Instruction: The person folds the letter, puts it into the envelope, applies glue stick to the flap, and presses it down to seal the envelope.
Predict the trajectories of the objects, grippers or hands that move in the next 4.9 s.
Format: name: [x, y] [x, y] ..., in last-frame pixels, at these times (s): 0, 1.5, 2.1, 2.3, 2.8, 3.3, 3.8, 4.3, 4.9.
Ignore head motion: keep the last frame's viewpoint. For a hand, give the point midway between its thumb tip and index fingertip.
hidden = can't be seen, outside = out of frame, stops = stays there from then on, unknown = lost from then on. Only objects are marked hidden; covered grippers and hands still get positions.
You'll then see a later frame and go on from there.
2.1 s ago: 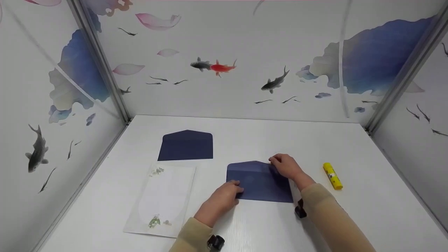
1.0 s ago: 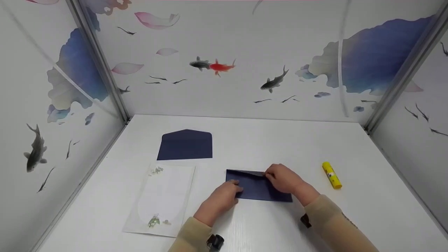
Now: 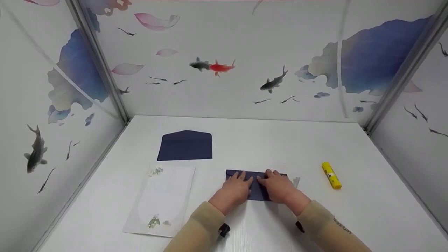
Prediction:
left hand: [254, 184] [249, 186] [251, 185] [254, 187] [253, 186] [252, 186] [236, 183] [249, 180] [250, 188]
right hand: [265, 183] [285, 184] [274, 184] [274, 185] [277, 182] [278, 185] [286, 183] [267, 177] [274, 184]

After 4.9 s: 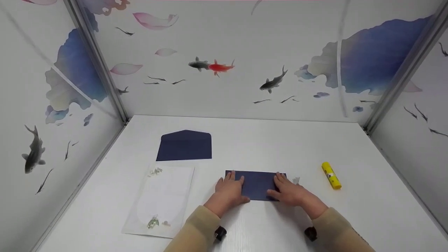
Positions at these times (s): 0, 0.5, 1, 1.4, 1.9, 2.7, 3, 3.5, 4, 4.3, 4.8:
dark blue envelope: [257, 185] [257, 187] [258, 190] [259, 187] [260, 173] [263, 160] [264, 160] [261, 160] [264, 166] stops
left hand: [249, 188] [245, 187] [246, 190] [251, 196] [251, 178] [260, 167] [259, 166] [247, 159] [197, 161] [163, 168] [147, 184]
right hand: [274, 184] [275, 184] [268, 195] [272, 193] [273, 179] unknown

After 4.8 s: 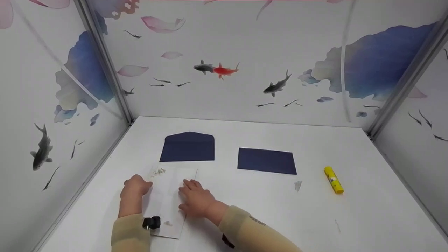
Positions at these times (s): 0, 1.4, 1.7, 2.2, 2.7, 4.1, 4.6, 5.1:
white letter paper with floral print: [167, 199] [205, 196] [216, 188] [239, 179] [248, 177] [251, 188] [258, 189] [255, 188]
left hand: [151, 184] [193, 187] [204, 181] [225, 174] [230, 173] [237, 175] [255, 181] [255, 182]
right hand: [185, 198] [228, 199] [245, 181] [264, 176] [271, 177] [266, 180] [264, 178] [267, 174]

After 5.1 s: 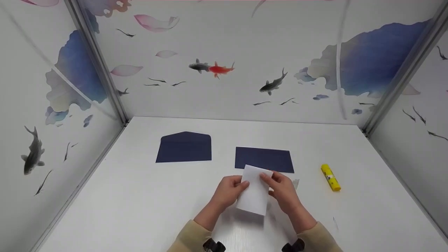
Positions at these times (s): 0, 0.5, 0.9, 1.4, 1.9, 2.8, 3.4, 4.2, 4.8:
dark blue envelope: [184, 148] [184, 148] [184, 148] [184, 148] [184, 148] [186, 151] [197, 174] [235, 201] [245, 201]
white letter paper with floral print: [255, 190] [261, 184] [257, 178] [260, 178] [262, 177] [260, 182] [262, 181] [258, 185] [261, 189]
left hand: [253, 182] [258, 191] [255, 186] [254, 193] [200, 155] [195, 158] [206, 182] [243, 210] [250, 211]
right hand: [265, 173] [272, 169] [268, 174] [270, 174] [272, 173] [269, 176] [271, 176] [267, 179] [269, 183]

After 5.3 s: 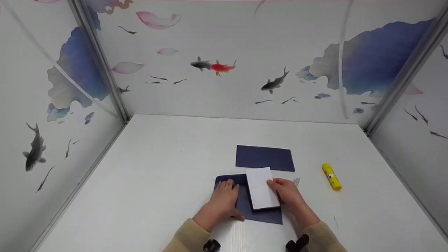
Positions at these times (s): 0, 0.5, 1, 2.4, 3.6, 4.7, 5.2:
white letter paper with floral print: [262, 188] [263, 182] [259, 170] [246, 185] hidden hidden hidden
left hand: [243, 201] [245, 202] [244, 202] [245, 201] [248, 204] [251, 215] [251, 212]
right hand: [270, 182] [271, 177] [270, 167] [252, 184] [252, 188] [263, 220] [263, 218]

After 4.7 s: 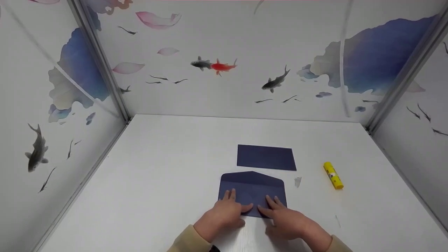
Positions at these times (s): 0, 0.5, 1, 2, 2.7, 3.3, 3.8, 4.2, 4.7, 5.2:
yellow glue stick: [333, 175] [333, 175] [333, 175] [332, 175] [318, 171] [286, 172] [267, 181] [262, 183] [260, 186] [257, 194]
left hand: [252, 215] [252, 211] [250, 207] [249, 208] [242, 202] [242, 202] [248, 198] [265, 195] [264, 191] [256, 185]
right hand: [264, 220] [264, 217] [269, 206] [335, 175] [319, 169] [286, 169] [267, 176] [262, 179] [260, 183] [255, 193]

